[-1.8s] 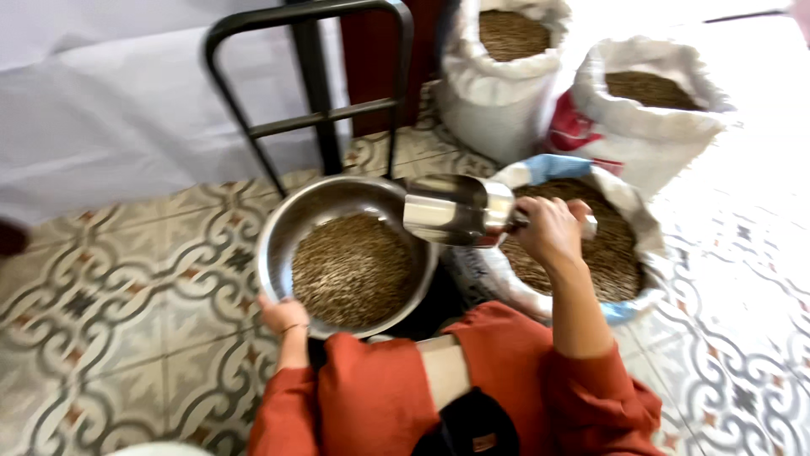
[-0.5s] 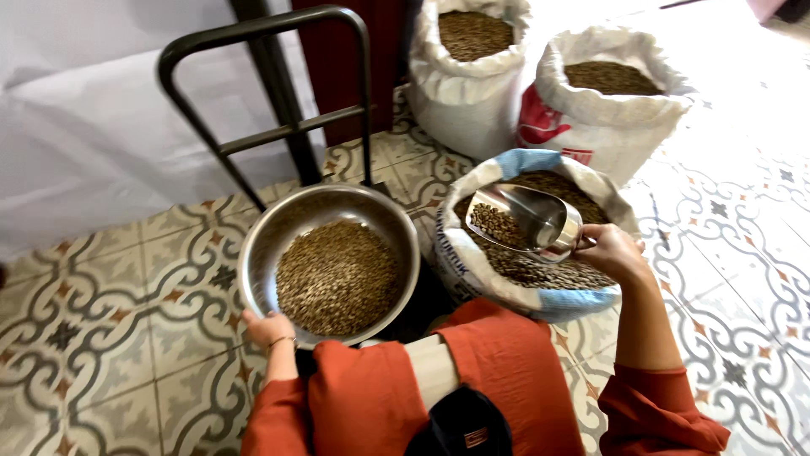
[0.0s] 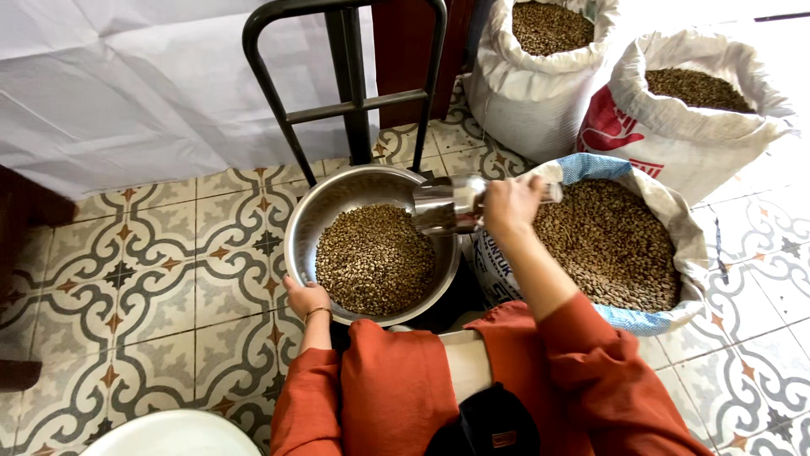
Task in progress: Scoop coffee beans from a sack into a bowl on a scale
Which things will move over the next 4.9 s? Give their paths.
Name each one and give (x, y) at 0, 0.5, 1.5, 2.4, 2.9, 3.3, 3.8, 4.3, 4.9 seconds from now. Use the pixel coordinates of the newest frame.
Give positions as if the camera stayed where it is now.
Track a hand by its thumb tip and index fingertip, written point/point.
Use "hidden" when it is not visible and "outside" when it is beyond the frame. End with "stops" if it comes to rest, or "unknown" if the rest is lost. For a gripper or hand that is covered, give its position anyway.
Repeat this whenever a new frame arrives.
metal scoop: (466, 204) (496, 197) (619, 254) (441, 243) (531, 222) (626, 264) (603, 246) (528, 220) (485, 210)
right hand: (499, 208)/(496, 209) (540, 215)/(536, 212) (643, 277)/(643, 264) (471, 238)/(471, 238) (568, 246)/(562, 234) (649, 273)/(668, 285) (617, 271)/(629, 267) (559, 236)/(558, 228) (529, 210)/(527, 214)

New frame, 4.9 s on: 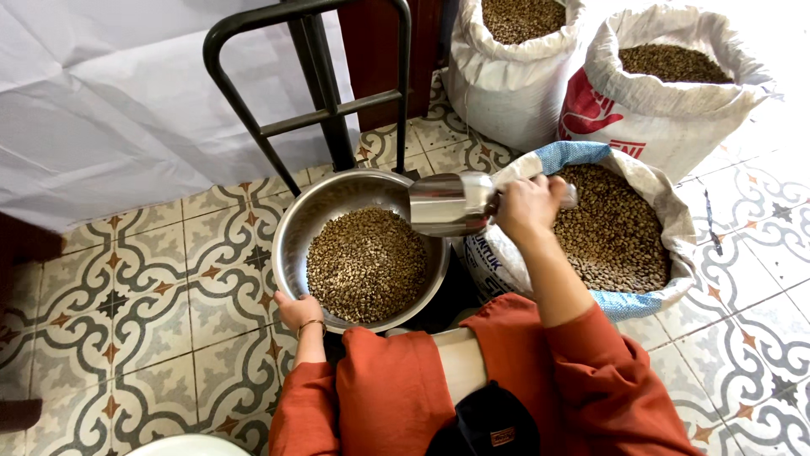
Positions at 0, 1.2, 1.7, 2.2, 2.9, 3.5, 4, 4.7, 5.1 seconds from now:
metal scoop: (468, 203) (580, 225) (509, 222) (469, 226) (626, 265) (575, 246) (475, 208) (512, 210) (638, 261)
right hand: (513, 199)/(511, 203) (603, 257)/(604, 245) (538, 234)/(538, 217) (507, 223)/(503, 225) (679, 289)/(673, 299) (605, 280)/(605, 271) (509, 213)/(507, 212) (551, 239)/(547, 227) (682, 285)/(681, 279)

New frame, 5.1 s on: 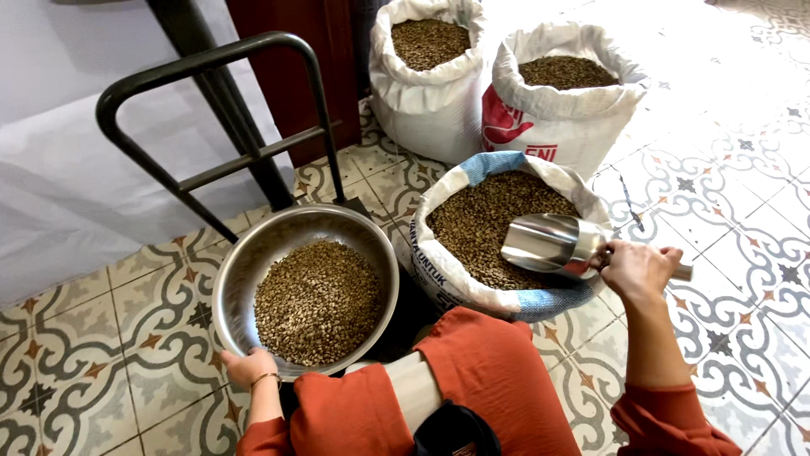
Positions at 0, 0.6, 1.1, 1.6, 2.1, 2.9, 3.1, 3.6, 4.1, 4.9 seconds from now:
metal scoop: (567, 248) (526, 230) (447, 226) (391, 244) (528, 226) (526, 225) (504, 219) (413, 217) (472, 217) (520, 237)
right hand: (606, 263)/(605, 258) (559, 252)/(555, 235) (482, 240)/(478, 228) (426, 238)/(427, 238) (573, 243)/(565, 225) (555, 247)/(558, 234) (536, 247)/(537, 235) (447, 206)/(446, 207) (509, 240)/(504, 229) (551, 249)/(546, 250)

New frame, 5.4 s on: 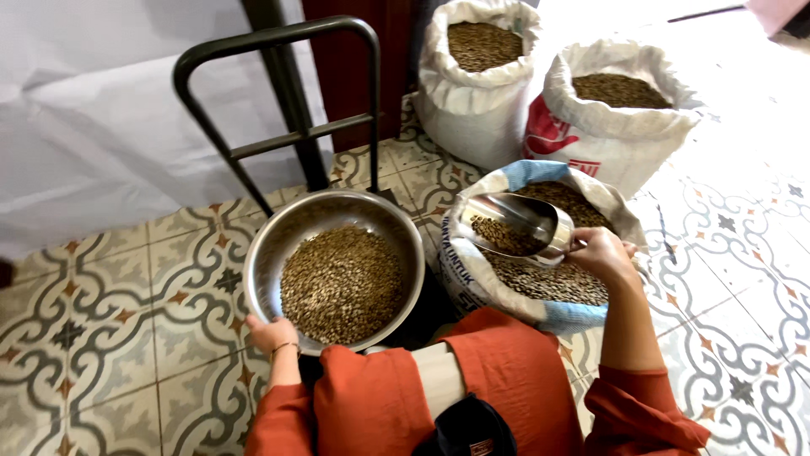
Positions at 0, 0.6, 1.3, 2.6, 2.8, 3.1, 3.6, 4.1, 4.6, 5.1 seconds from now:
metal scoop: (526, 231) (421, 245) (568, 249) (421, 230) (412, 229) (468, 213) (543, 236) (543, 235) (449, 206) (440, 201)
right hand: (562, 251)/(559, 248) (449, 235)/(450, 237) (603, 264)/(598, 255) (449, 215)/(449, 216) (443, 215)/(444, 218) (516, 224)/(512, 213) (567, 244)/(575, 252) (572, 262)/(572, 254) (491, 205)/(493, 196) (486, 206)/(479, 199)

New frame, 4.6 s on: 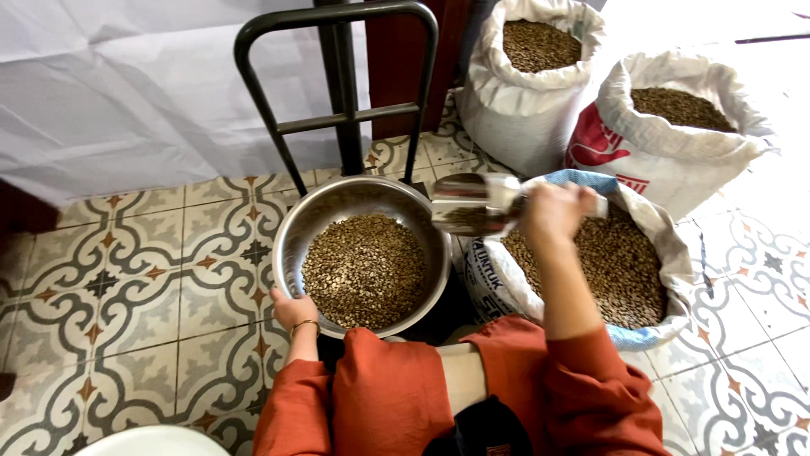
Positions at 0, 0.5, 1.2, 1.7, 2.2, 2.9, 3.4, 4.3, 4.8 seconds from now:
metal scoop: (491, 205) (484, 199) (565, 247) (590, 240) (484, 222) (589, 241) (566, 245) (479, 206) (541, 210)
right hand: (536, 210)/(538, 200) (531, 209)/(525, 202) (582, 255)/(590, 255) (620, 275)/(620, 259) (530, 214)/(529, 212) (616, 260)/(615, 254) (585, 254)/(595, 262) (520, 192)/(519, 195) (576, 222)/(577, 215)

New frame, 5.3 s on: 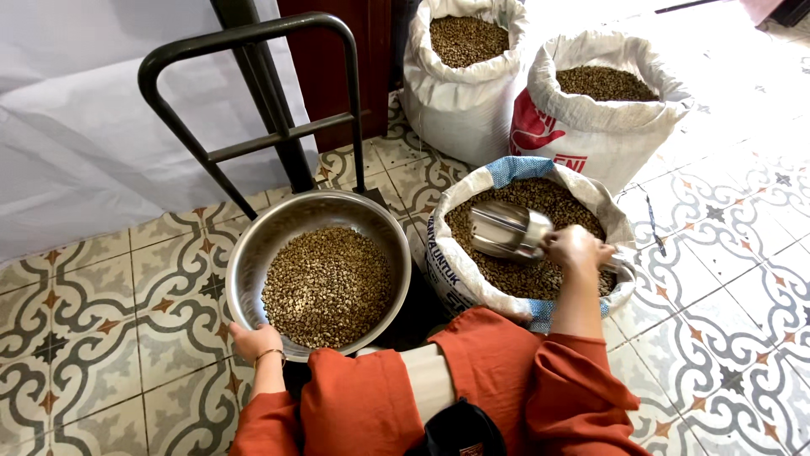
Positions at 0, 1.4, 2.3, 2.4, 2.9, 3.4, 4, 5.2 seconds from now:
metal scoop: (521, 234) (432, 218) (506, 230) (505, 230) (511, 220) (408, 220) (556, 243) (486, 218)
right hand: (547, 246)/(553, 244) (476, 204)/(471, 211) (540, 255)/(544, 246) (529, 253)/(532, 242) (540, 245)/(538, 234) (431, 200)/(440, 205) (578, 256)/(584, 249) (516, 224)/(514, 219)

